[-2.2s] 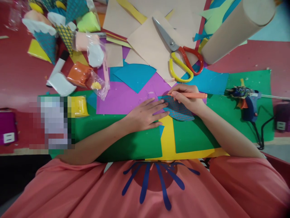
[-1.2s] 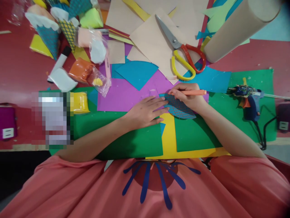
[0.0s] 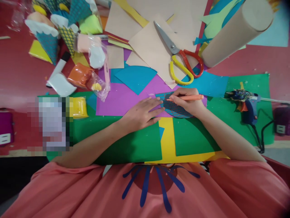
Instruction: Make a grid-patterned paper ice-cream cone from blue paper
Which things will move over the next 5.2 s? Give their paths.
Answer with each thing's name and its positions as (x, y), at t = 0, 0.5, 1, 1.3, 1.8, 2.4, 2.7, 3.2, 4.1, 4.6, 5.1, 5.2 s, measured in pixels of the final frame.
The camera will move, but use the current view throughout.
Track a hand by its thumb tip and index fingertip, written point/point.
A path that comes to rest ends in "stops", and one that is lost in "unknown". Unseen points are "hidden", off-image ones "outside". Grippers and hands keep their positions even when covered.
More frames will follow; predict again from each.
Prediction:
orange marker pen: (186, 98) (191, 99) (187, 99) (187, 99) (187, 100) (191, 98) (197, 94) (187, 97) stops
right hand: (170, 97)/(171, 102) (173, 97)/(175, 103) (169, 97)/(172, 102) (169, 99)/(174, 105) (171, 102)/(177, 108) (174, 100)/(177, 106) (180, 88)/(180, 96) (170, 95)/(171, 99) (169, 97)/(171, 102) (170, 98)/(175, 104) (169, 97)/(173, 102) (169, 97)/(172, 103)

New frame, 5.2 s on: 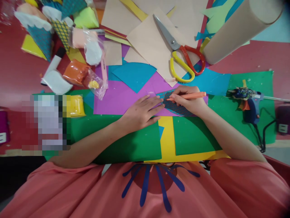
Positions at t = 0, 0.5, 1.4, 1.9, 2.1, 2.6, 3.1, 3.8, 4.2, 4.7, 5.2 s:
orange marker pen: (187, 96) (187, 98) (187, 100) (188, 99) (190, 95) (193, 92) (186, 96) (186, 97) (187, 98) stops
blue paper sector with orange grid: (177, 104) (177, 104) (174, 101) (174, 101) (177, 103) (181, 108) stops
left hand: (158, 117)/(164, 106) (159, 117)/(164, 106) (158, 117)/(164, 106) (158, 117)/(164, 106) (159, 117)/(164, 106) (159, 121)/(168, 111) (159, 119)/(165, 108) (159, 118)/(164, 108) (159, 118)/(164, 108) (158, 115)/(163, 105) (158, 116)/(163, 105)
right hand: (169, 95)/(172, 101) (170, 99)/(176, 105) (171, 104)/(177, 110) (171, 103)/(177, 108) (172, 96)/(176, 102) (175, 90)/(174, 93) (169, 94)/(168, 98) (170, 95)/(170, 100) (171, 98)/(173, 104) (173, 96)/(174, 102) (171, 99)/(174, 106)

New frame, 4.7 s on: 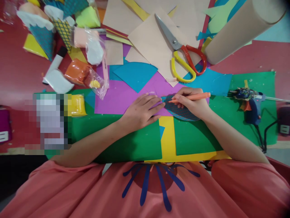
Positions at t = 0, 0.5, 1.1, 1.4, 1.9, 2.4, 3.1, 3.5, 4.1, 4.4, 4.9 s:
right hand: (174, 96)/(175, 102) (172, 100)/(175, 106) (173, 104)/(177, 110) (173, 106)/(178, 112) (173, 107)/(177, 112) (173, 92)/(174, 99) (171, 96)/(169, 100) (171, 96)/(169, 101) (172, 96)/(171, 102) (172, 97)/(172, 103) (173, 101)/(174, 107)

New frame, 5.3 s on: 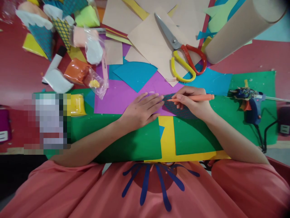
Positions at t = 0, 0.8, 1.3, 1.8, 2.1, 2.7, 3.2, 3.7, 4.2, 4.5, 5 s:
orange marker pen: (191, 98) (187, 100) (187, 100) (187, 101) (189, 97) (182, 96) (182, 95) (182, 96) (183, 96) (183, 96) (191, 91)
right hand: (174, 95)/(175, 100) (172, 101)/(173, 106) (173, 102)/(174, 108) (174, 103)/(175, 109) (174, 95)/(174, 101) (166, 93)/(166, 98) (166, 93)/(166, 98) (166, 93)/(166, 98) (167, 96)/(168, 102) (167, 97)/(169, 103) (176, 84)/(174, 93)

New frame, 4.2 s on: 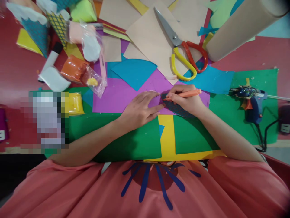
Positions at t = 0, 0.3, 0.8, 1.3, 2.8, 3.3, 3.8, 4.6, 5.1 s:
orange marker pen: (184, 94) (183, 95) (192, 89) (204, 86) (184, 85) (177, 82) (175, 83) stops
blue paper sector with orange grid: (179, 107) (178, 107) (181, 105) (182, 102) (155, 96) (157, 98) (153, 92) stops
left hand: (157, 112)/(163, 106) (157, 112)/(163, 105) (157, 113)/(163, 106) (157, 113)/(163, 105) (151, 105)/(150, 81) (150, 106)/(152, 82) (148, 107)/(143, 76) (148, 104)/(141, 76) (150, 99)/(138, 71)
right hand: (167, 94)/(168, 100) (167, 96)/(169, 102) (176, 83)/(175, 91) (192, 84)/(188, 80) (181, 89)/(173, 80) (179, 90)/(171, 85) (176, 97)/(173, 96) (175, 91)/(175, 92) (173, 95)/(170, 92)

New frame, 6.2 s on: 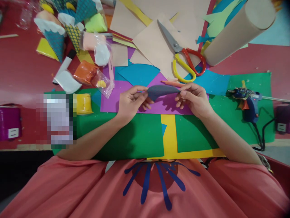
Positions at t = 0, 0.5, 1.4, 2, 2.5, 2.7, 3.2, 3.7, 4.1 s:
blue paper sector with orange grid: (162, 91) (157, 98) (158, 98) (159, 102) (161, 100) (162, 100) (163, 99) (163, 100) (162, 96)
left hand: (150, 91)/(150, 92) (155, 97)/(154, 90) (156, 107)/(157, 83) (159, 114)/(160, 101) (154, 98)/(150, 98) (154, 101)/(150, 100) (154, 102)/(150, 101) (153, 101)/(147, 93) (155, 103)/(155, 94)
right hand: (180, 91)/(181, 93) (173, 101)/(170, 101) (168, 111)/(165, 110) (167, 106)/(169, 107) (165, 113)/(165, 90) (169, 106)/(166, 93) (169, 104)/(167, 97) (171, 101)/(167, 99) (172, 103)/(167, 98)

